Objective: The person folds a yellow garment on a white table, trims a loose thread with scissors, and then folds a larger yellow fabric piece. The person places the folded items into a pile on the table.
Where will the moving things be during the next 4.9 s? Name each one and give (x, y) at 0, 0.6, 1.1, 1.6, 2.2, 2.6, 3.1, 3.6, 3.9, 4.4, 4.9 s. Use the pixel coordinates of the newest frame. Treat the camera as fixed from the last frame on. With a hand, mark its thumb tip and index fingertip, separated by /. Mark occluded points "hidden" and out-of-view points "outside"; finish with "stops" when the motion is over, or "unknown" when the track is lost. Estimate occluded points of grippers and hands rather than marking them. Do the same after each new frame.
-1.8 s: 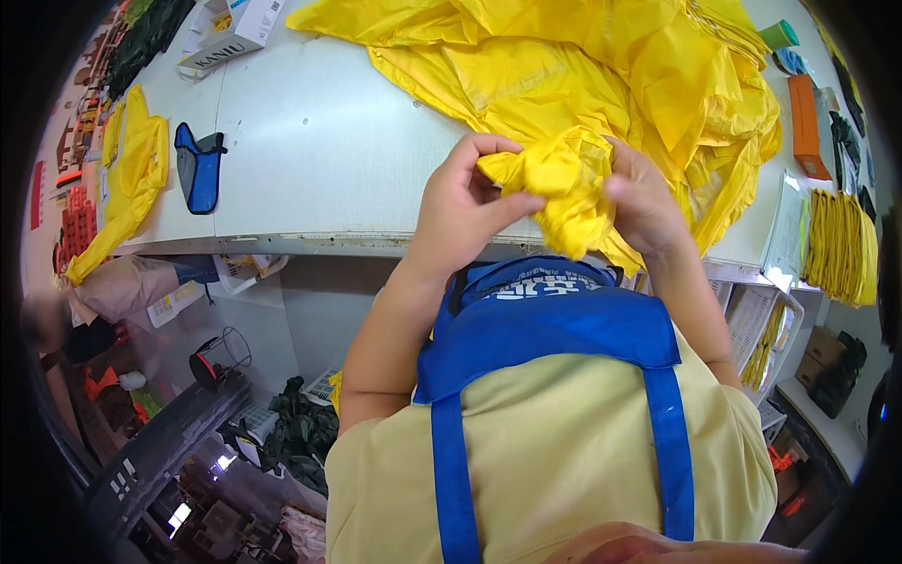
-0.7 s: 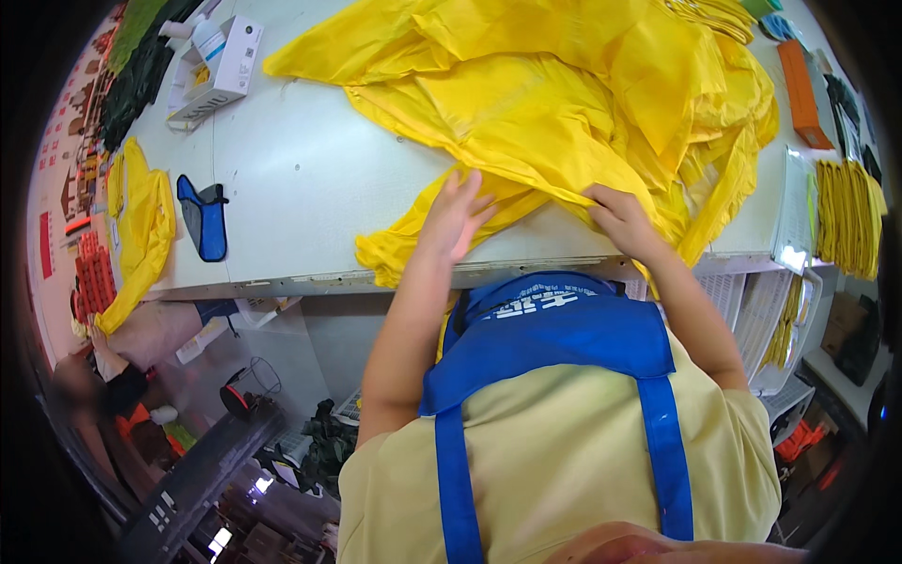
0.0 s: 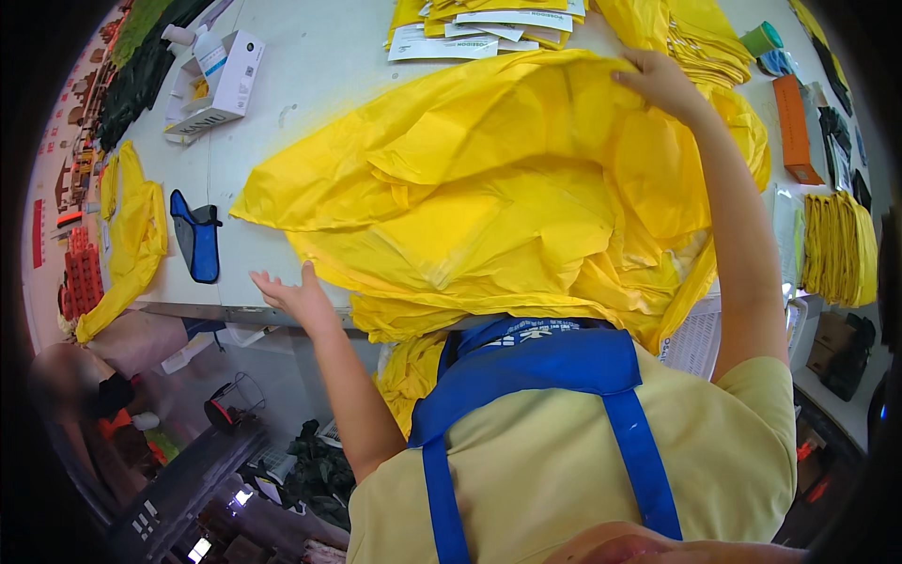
yellow raincoat: (514, 197) (480, 208) (497, 196) (453, 211) (417, 182) (398, 207) (411, 224) (417, 216) (388, 237) (401, 272) (412, 262)
left hand: (308, 258)/(269, 257) (367, 147)/(400, 113) (232, 193)/(305, 130) (424, 228)/(413, 222) (436, 249)/(417, 221) (440, 258)/(424, 260) (342, 254)/(324, 251) (321, 255)/(319, 257) (304, 247)/(298, 248) (356, 264)/(340, 269) (395, 284)/(385, 284)
right hand: (614, 79)/(614, 61) (602, 135)/(594, 30) (679, 163)/(679, 146) (535, 300)/(539, 289) (397, 286)/(370, 275) (433, 252)/(427, 244) (411, 117)/(407, 122) (467, 6)/(449, 9) (420, 79)/(402, 77) (374, 262)/(369, 236) (389, 263)/(384, 234)

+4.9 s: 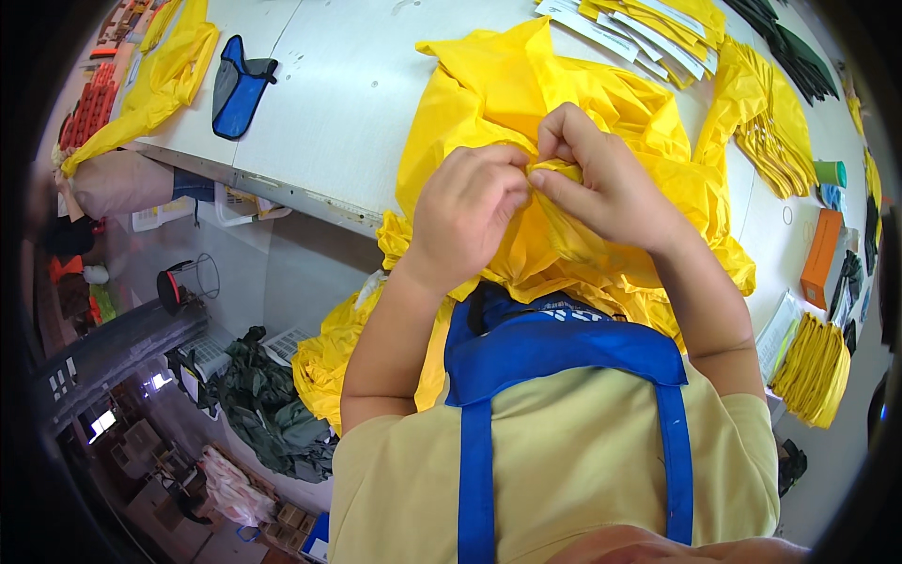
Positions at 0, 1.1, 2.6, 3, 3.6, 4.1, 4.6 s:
yellow raincoat: (564, 183) (614, 197) (597, 194) (600, 195) (604, 204) (601, 206) (564, 190)
small metal thread scissors: hidden (706, 238) (660, 187) (669, 179) (615, 162) (617, 160) (727, 177)
left hand: (523, 197)/(520, 191) (488, 106)/(497, 98) (561, 144)/(573, 144) (563, 146)/(573, 144) (559, 148)/(573, 144) (558, 150)/(571, 148) (366, 162)/(364, 147)
right hand: (543, 172)/(554, 143) (702, 245)/(709, 234) (590, 172)/(604, 145) (605, 164)/(612, 151) (611, 186)/(628, 152) (612, 179)/(631, 149) (719, 174)/(735, 175)

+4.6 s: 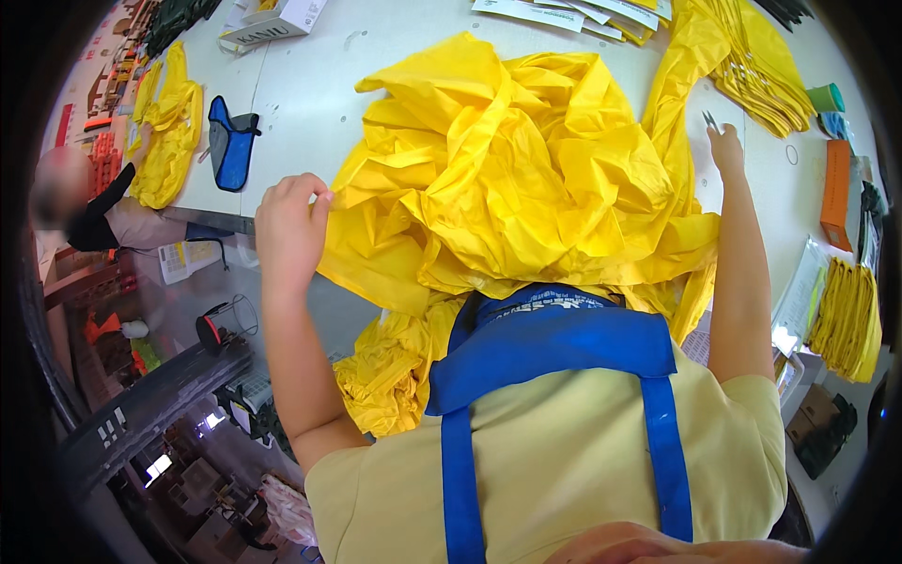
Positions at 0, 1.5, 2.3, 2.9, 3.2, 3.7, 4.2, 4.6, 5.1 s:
yellow raincoat: (514, 183) (553, 187) (494, 54) (528, 188) (528, 185) (509, 175) (521, 169) (522, 192) (507, 185)
small metal thread scissors: (712, 124) (728, 138) stops
left hand: (327, 205)/(322, 193) (464, 51)/outside unknown
right hand: (701, 122)/(720, 119) (555, 108)/(537, 113) (713, 229)/(708, 220) (680, 272)/(686, 265) (659, 271)/(665, 260) (647, 238)/(650, 233) (644, 234)/(652, 231) (665, 266)/(671, 260) (642, 216)/(639, 205)

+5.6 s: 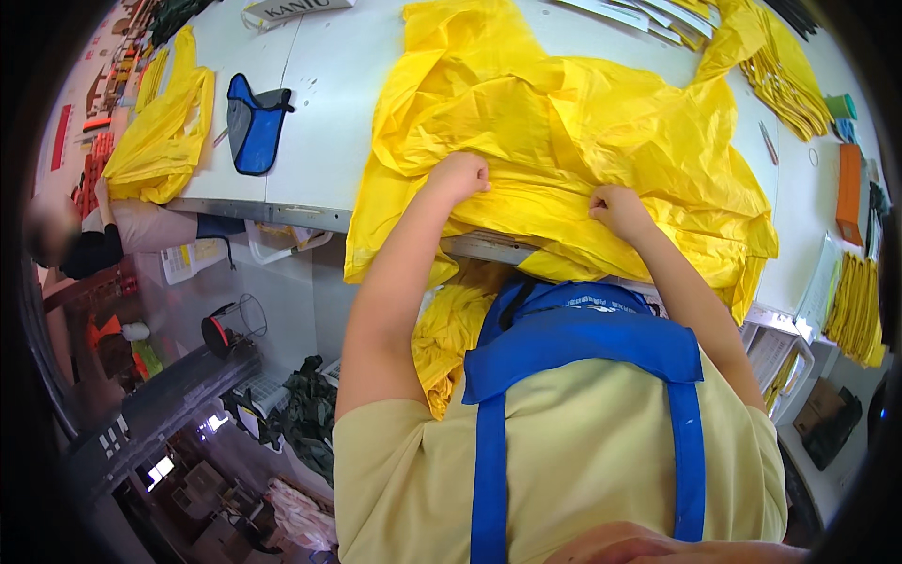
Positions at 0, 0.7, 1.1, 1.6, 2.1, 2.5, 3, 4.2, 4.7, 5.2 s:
yellow raincoat: (564, 155) (545, 157) (517, 173) (513, 168) (512, 163) (499, 164) (528, 161) (566, 164) (571, 169) (560, 160)
left hand: (486, 188)/(478, 182) (409, 225)/(407, 215) (430, 230)/(433, 223) (403, 159)/(399, 160) (416, 152)/(417, 147) (423, 182)/(413, 181) (441, 211)/(427, 194) (402, 218)/(394, 204) (399, 233)/(392, 219) (312, 157)/(331, 131)
right hand: (592, 214)/(596, 208) (612, 201)/(616, 196) (450, 249)/(430, 228) (450, 238)/(438, 227) (449, 254)/(440, 246) (438, 198)/(448, 191) (448, 209)/(453, 201) (715, 279)/(714, 273) (753, 284)/(749, 288) (704, 261)/(701, 256)

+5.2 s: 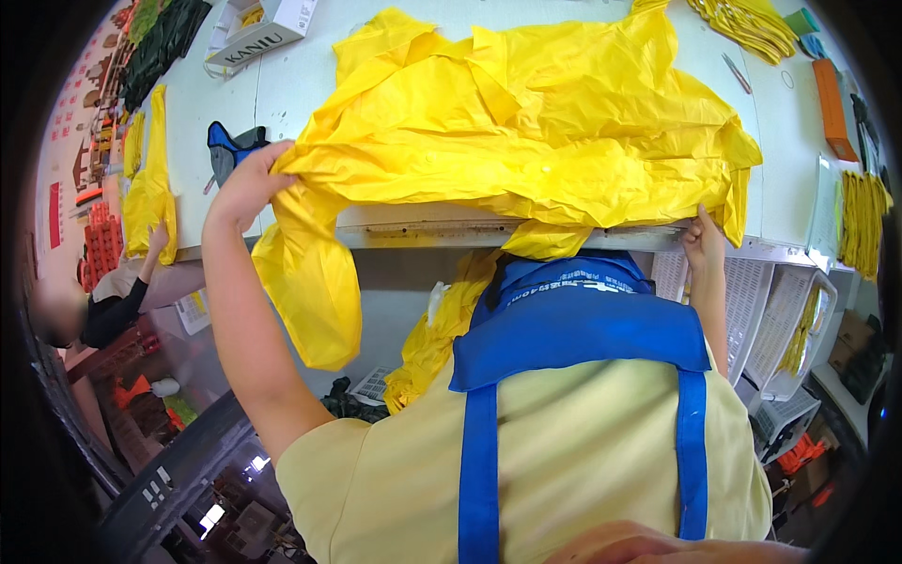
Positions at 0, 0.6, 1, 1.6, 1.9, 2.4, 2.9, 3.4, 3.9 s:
yellow raincoat: (528, 134) (529, 87) (536, 94) (517, 116) (559, 138) (525, 107) (539, 116) outside (540, 8)
left hand: (289, 183)/(303, 155) (268, 104)/(233, 91) (342, 116)/(334, 122) (295, 60)/(294, 46) (342, 154)/(339, 160) (232, 160)/(243, 145) (168, 198)/(173, 181) unknown
right hand: (702, 207)/(699, 203) (781, 132)/(767, 126) (735, 168)/(717, 160) (824, 108)/(819, 108) (807, 114)/(793, 105) unknown

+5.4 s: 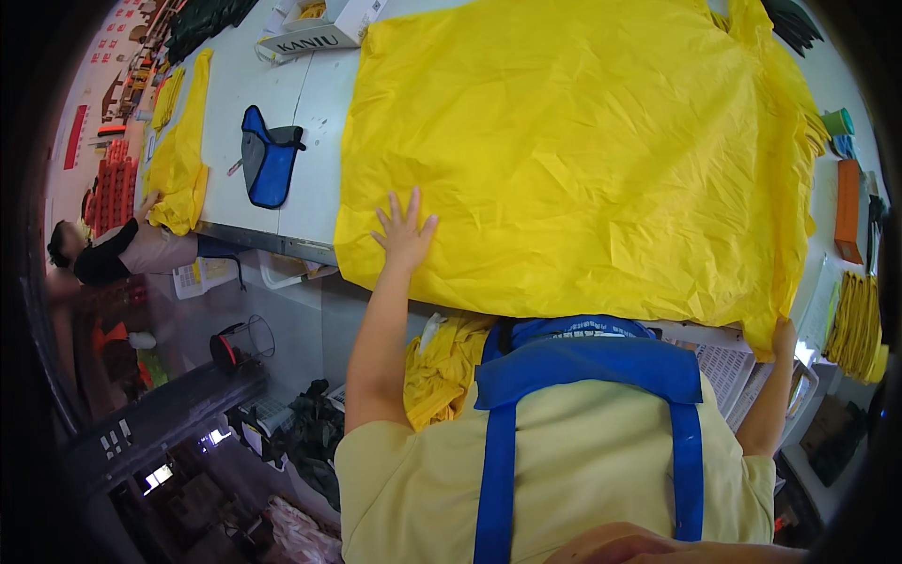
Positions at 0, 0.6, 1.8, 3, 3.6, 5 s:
yellow raincoat: (578, 162) (606, 177) (639, 185) (632, 188) (623, 175) (653, 206)
left hand: (425, 221)/(401, 191) (459, 159)/(452, 128) (678, 319)/(703, 286) (679, 341)/(694, 315) (533, 241)/(503, 210) (475, 246)/(468, 230)
right hand: (782, 318)/(782, 324) (789, 317)/(792, 320) (765, 352)/(756, 327) (701, 332)/(693, 309) (790, 226)/(789, 226) (791, 272)/(789, 258)

